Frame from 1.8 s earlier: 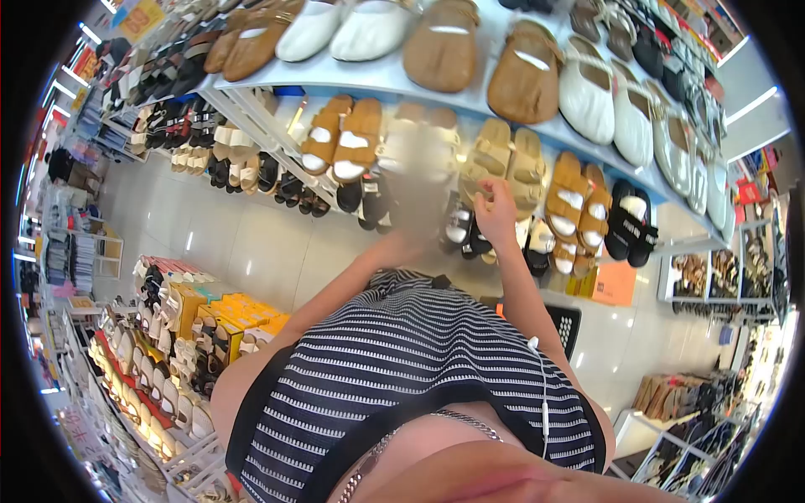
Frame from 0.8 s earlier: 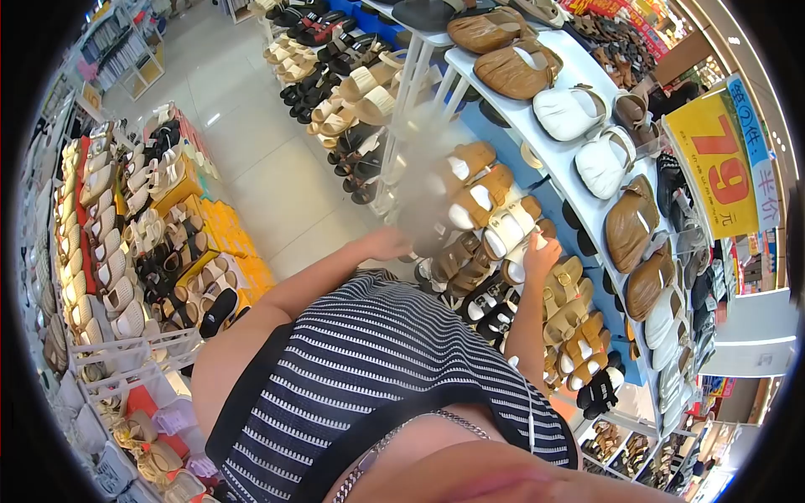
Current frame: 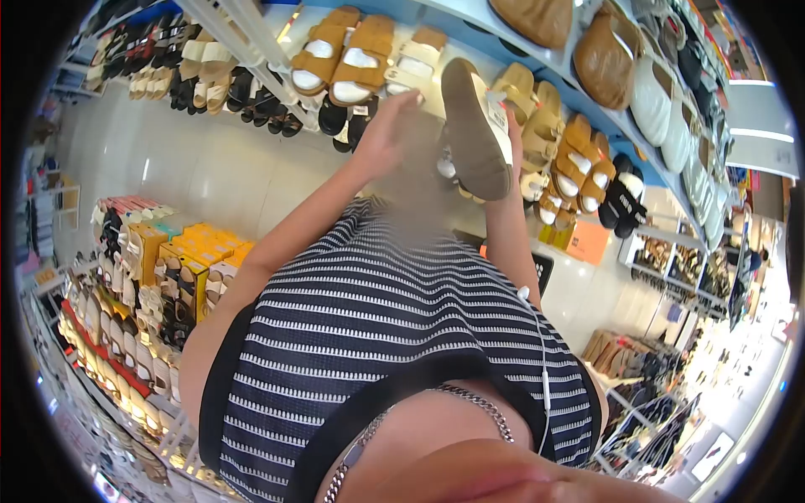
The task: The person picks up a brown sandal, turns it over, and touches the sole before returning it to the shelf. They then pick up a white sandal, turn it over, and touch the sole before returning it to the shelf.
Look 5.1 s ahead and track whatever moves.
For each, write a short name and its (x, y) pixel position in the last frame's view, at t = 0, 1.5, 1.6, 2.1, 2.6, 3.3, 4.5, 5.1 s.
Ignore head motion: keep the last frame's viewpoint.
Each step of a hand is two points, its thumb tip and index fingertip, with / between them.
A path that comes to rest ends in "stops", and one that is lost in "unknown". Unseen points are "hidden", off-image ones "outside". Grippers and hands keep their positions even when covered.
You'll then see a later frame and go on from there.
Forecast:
white double-strap sandal with brown sole: (475, 128) (435, 104) (437, 103) (443, 121) (453, 132) (462, 112) (461, 79) (461, 79)
white double-strap sandal with brown sole: (415, 63) (415, 63) (415, 63) (415, 63) (415, 63) (415, 63) (415, 56) (405, 99)
left hand: (419, 132)/(418, 95) (427, 139)/(434, 120) (431, 140)/(435, 118) (431, 126)/(437, 110) (437, 129)/(435, 141) (406, 121)/(413, 133) (322, 133)/(339, 144) (388, 99)/(407, 98)
right hand: (507, 112)/(478, 100) (443, 134)/(486, 101) (446, 134)/(487, 100) (464, 117)/(465, 99) (481, 128)/(468, 119) (466, 113)/(492, 95) (402, 58)/(426, 46) (404, 104)/(427, 98)

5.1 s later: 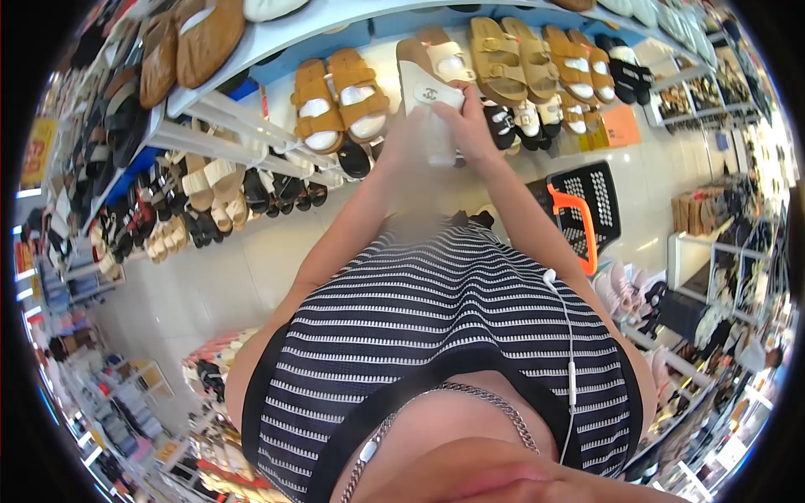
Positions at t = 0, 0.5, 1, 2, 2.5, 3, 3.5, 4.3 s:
white double-strap sandal with brown sole: (426, 101) (499, 125) (481, 104) (398, 115) (468, 111) (486, 114) (495, 131) (506, 103)
left hand: (416, 108)/(426, 99) (481, 131)/(482, 97) (476, 153)/(466, 100) (392, 133)/(403, 116) (440, 113)/(471, 93) (459, 122)/(470, 105) (452, 137)/(484, 110) (537, 138)/(504, 116)
right hand: (434, 104)/(445, 88) (532, 119)/(500, 105) (519, 103)/(479, 89) (425, 126)/(434, 102) (515, 94)/(496, 72) (515, 130)/(504, 83) (558, 175)/(533, 115) (545, 115)/(525, 96)

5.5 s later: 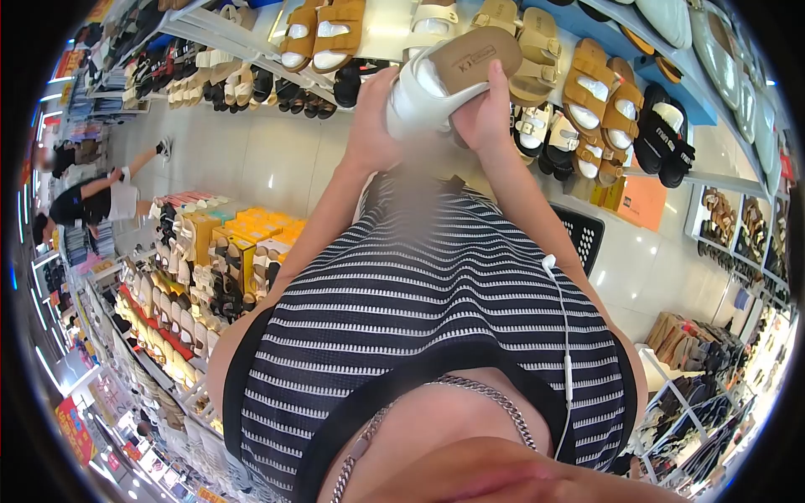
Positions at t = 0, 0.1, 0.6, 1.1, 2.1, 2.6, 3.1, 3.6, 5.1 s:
white double-strap sandal with brown sole: (431, 23) (431, 23) (431, 23) (431, 23) (431, 23) (431, 23) (428, 28) (415, 42) (450, 200)
white double-strap sandal with brown sole: (447, 83) (447, 82) (433, 72) (431, 91) (382, 36) (385, 29) stops
left hand: (426, 128)/(394, 67) (425, 128)/(384, 65) (401, 100)/(375, 54) (387, 100)/(373, 70) (359, 58)/(372, 61) (370, 57)/(378, 55) (380, 68)/(378, 75) (386, 44)/(385, 28) (436, 188)/(427, 161)
right hand: (492, 62)/(466, 50) (500, 64)/(472, 47) (518, 80)/(547, 66) (434, 113)/(449, 92) (430, 115)/(431, 101) (433, 85)/(435, 81) (426, 57)/(421, 67) (421, 102)/(440, 103) (469, 236)/(457, 187)

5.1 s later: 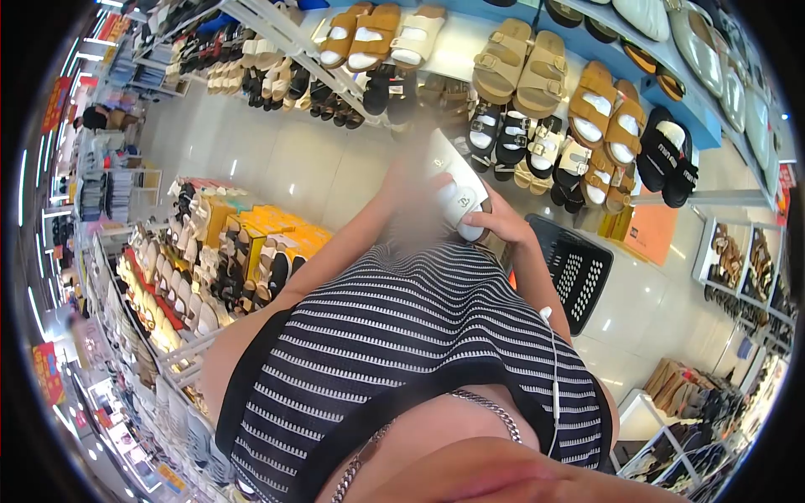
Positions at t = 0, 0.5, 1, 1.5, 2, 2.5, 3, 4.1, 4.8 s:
white double-strap sandal with brown sole: (453, 185) (455, 154) (479, 143) (480, 130) (453, 157) (440, 153) (468, 173) (333, 155) (367, 125)
left hand: (442, 176)/(436, 152) (450, 167)/(449, 138) (480, 138)/(484, 133) (473, 110)/(485, 111) (432, 103)/(475, 103) (408, 105)/(452, 98) (467, 195)/(462, 171) (315, 168)/(332, 164) (359, 150)/(369, 152)
right hand: (466, 217)/(461, 176) (476, 171)/(484, 134) (472, 183)/(501, 133) (476, 178)/(519, 125) (489, 169)/(486, 145) (500, 166)/(502, 145) (503, 147)/(462, 157) (360, 207)/(352, 141) (361, 130)/(378, 72)

